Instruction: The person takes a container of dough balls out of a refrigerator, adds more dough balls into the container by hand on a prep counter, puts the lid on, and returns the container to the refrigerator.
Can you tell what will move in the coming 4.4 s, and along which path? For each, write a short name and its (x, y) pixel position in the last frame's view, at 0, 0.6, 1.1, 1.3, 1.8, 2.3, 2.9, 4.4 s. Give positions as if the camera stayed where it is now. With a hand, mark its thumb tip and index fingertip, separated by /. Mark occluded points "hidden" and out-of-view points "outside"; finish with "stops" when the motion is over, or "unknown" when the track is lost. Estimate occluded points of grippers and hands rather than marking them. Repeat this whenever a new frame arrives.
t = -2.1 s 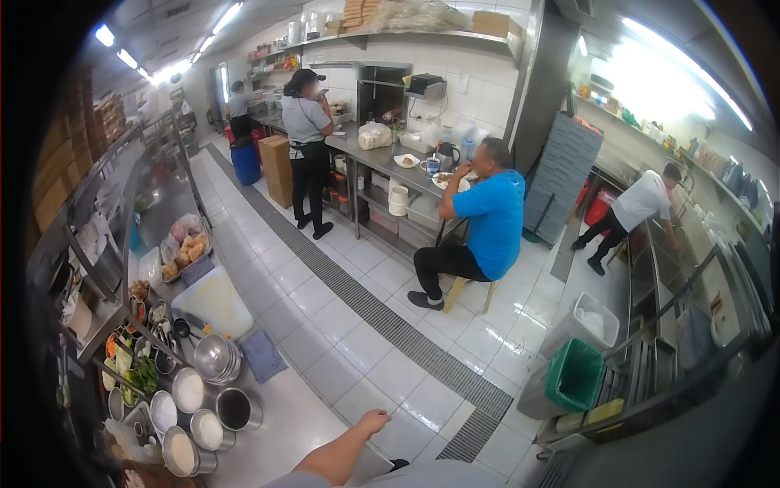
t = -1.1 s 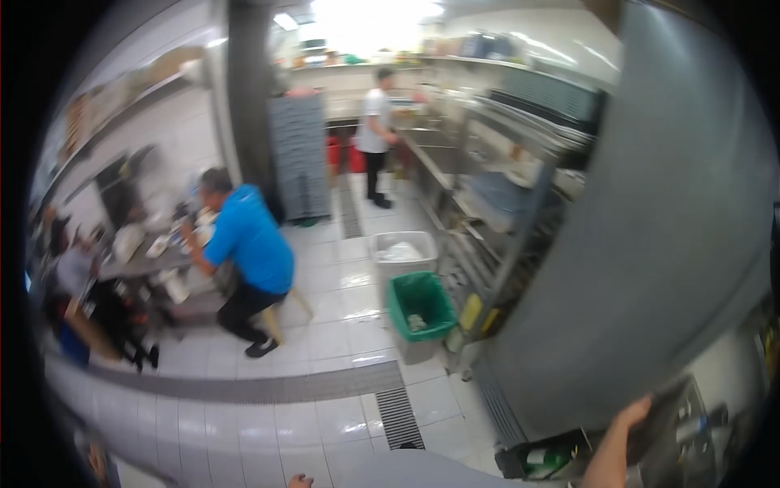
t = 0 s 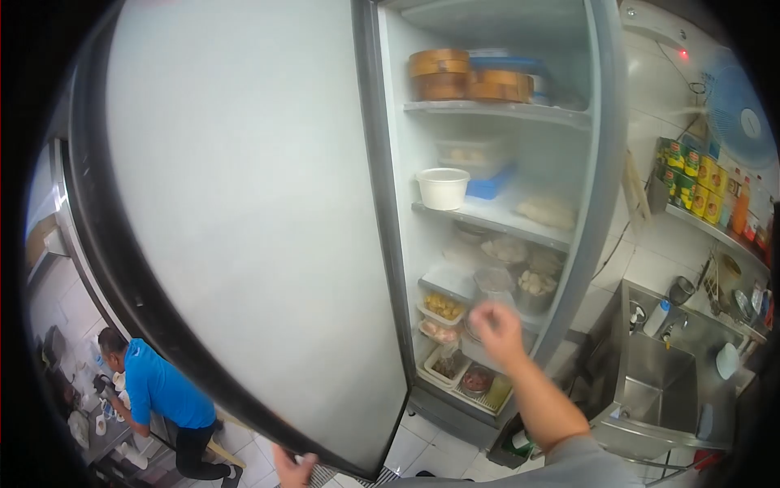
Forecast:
stainless steel refrigerator door: (250, 232) (241, 246) (271, 262) (270, 272) (449, 248) (454, 386) stops
clear plastic container of dough balls: (470, 155) (468, 131) (495, 138) (546, 166) (678, 448) (418, 466) (253, 476) hidden
clear plastic container lid: (470, 139) (466, 119) (498, 108) (537, 115) (674, 436) (408, 464) (246, 476) hidden
left hand: (315, 453)/(286, 424) (255, 429)/(249, 405) (237, 420)/(256, 413) (259, 449)/(274, 416) outside/(411, 443) (397, 430)/(432, 428) outside unknown
right hand: (474, 312)/(475, 307) (470, 130)/(484, 121) (562, 126)/(569, 124) (663, 154)/(645, 145) unknown

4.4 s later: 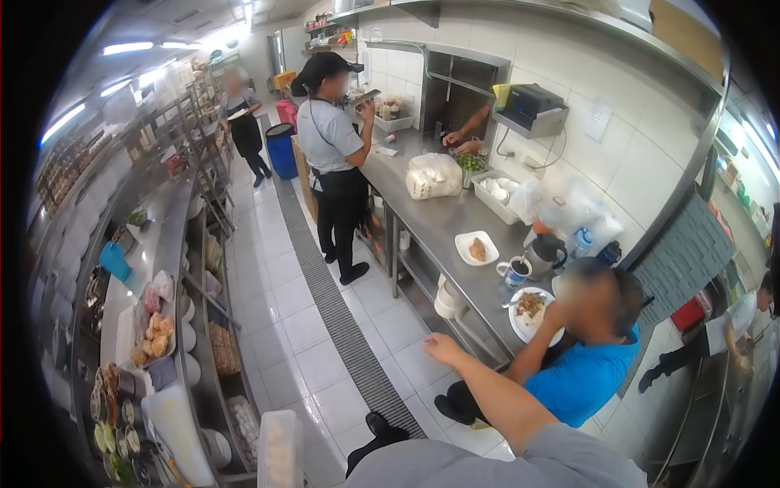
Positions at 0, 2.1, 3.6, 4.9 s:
clear plastic container of dough balls: (280, 454) (192, 414) (187, 450) (178, 416)
clear plastic container lid: (280, 449) (188, 411) (181, 449) outside
left hand: outside/(273, 484) (194, 446)/(189, 451) (202, 483)/outside outside
right hand: (422, 346)/(425, 337) (405, 200)/(408, 198) (171, 426)/(156, 424) (150, 378)/(149, 378)

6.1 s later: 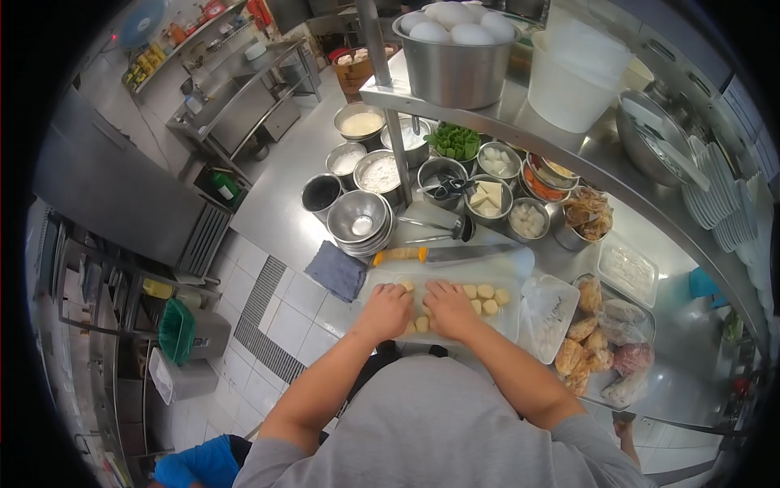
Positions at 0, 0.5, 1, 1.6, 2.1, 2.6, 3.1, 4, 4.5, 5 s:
left hand: (407, 312)/(409, 296) (406, 304)/(412, 289) (406, 319)/(406, 305) (417, 323)/(417, 314) (415, 326)/(416, 313) (418, 323)/(414, 306) (416, 327)/(414, 304) (441, 304)/(449, 290) (430, 333)/(435, 318) (425, 324)/(423, 310)
right hand: (435, 313)/(429, 300) (435, 305)/(429, 296) (411, 298)/(403, 289) (430, 312)/(425, 297) (425, 320)/(420, 306) (426, 305)/(424, 292) (426, 294)/(418, 282) (450, 328)/(457, 323) (454, 308)/(456, 295) (448, 301)/(444, 290)

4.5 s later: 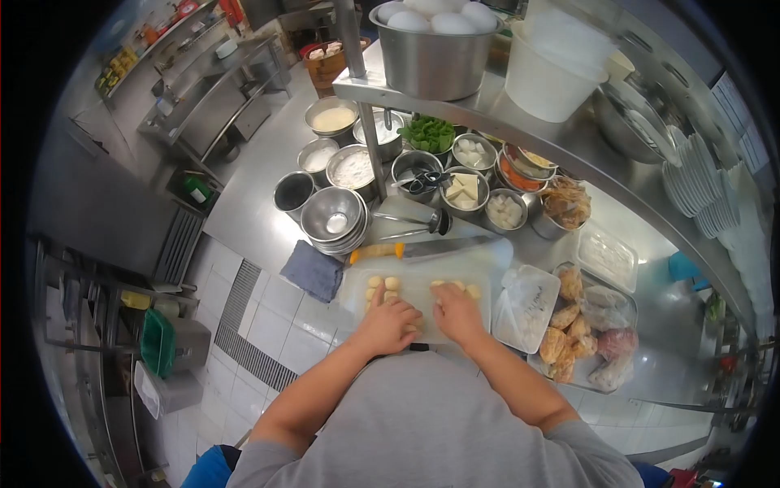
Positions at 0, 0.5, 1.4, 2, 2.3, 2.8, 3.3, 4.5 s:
left hand: (412, 330)/(417, 314) (406, 321)/(404, 307) (405, 319)/(405, 303) (401, 318)/(402, 300) (401, 318)/(402, 299) (402, 320)/(402, 300) (403, 320)/(403, 298) (413, 332)/(417, 309)
right hand: (435, 303)/(436, 290) (429, 296)/(423, 286) (429, 305)/(427, 294) (416, 292)/(411, 278) (437, 312)/(430, 295) (420, 326)/(418, 316) (420, 324)/(418, 315) (425, 310)/(419, 299)

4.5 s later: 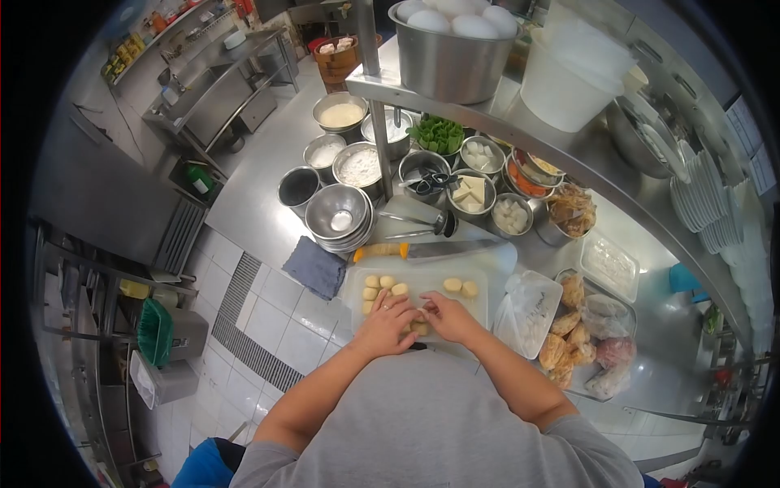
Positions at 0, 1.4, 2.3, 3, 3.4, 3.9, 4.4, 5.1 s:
white plastic bag: (526, 314) (526, 314) (526, 314) (526, 314) (526, 314) (535, 323) (490, 348) (477, 351)
plastic-wrapped white tray of dough balls: (529, 315) (529, 315) (529, 315) (529, 315) (529, 315) (532, 325) (480, 359) (479, 344)
left hand: (415, 333)/(419, 311) (412, 330)/(415, 312) (401, 315)/(395, 283) (393, 311)/(389, 282) (414, 311)/(413, 279) (466, 324)/(483, 289) (468, 341)/(481, 329) (470, 341)/(475, 333)
right hand: (427, 312)/(422, 300) (455, 296)/(449, 283) (402, 308)/(418, 279) (402, 309)/(413, 282) (485, 306)/(496, 286) (550, 324)/(551, 316) (513, 347)/(508, 336) (491, 354)/(496, 348)

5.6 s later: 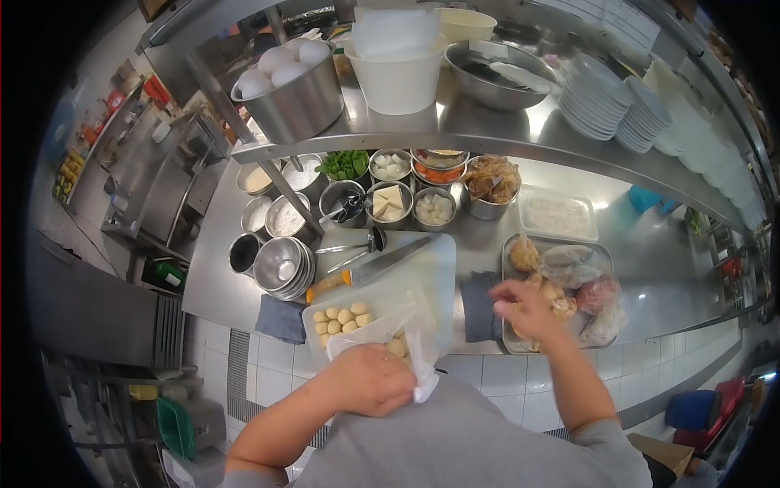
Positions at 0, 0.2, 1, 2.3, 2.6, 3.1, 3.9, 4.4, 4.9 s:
white plastic bag: (408, 348) (427, 346) (441, 349) (457, 342) (475, 337) (479, 317) (438, 262) stops
plastic-wrapped white tray of dough balls: (390, 342) (409, 341) (445, 329) (486, 318) (474, 288) (416, 263) (490, 318) (479, 326) (481, 326)
left hand: (403, 388)/(403, 381) (429, 390)/(426, 385) (398, 342)/(393, 333) (426, 267)/(431, 253) (443, 285)/(456, 288) (354, 255)/(379, 246) (476, 349)/(487, 308) (463, 314)/(470, 299) (456, 312)/(457, 309)
right hand: (492, 307)/(491, 293) (437, 329)/(429, 296) (490, 311)/(473, 303) (528, 291)/(497, 285) (534, 287)/(504, 281) (527, 290)/(530, 301) (488, 297)/(469, 284) (477, 304)/(461, 295) (474, 306)/(460, 304)

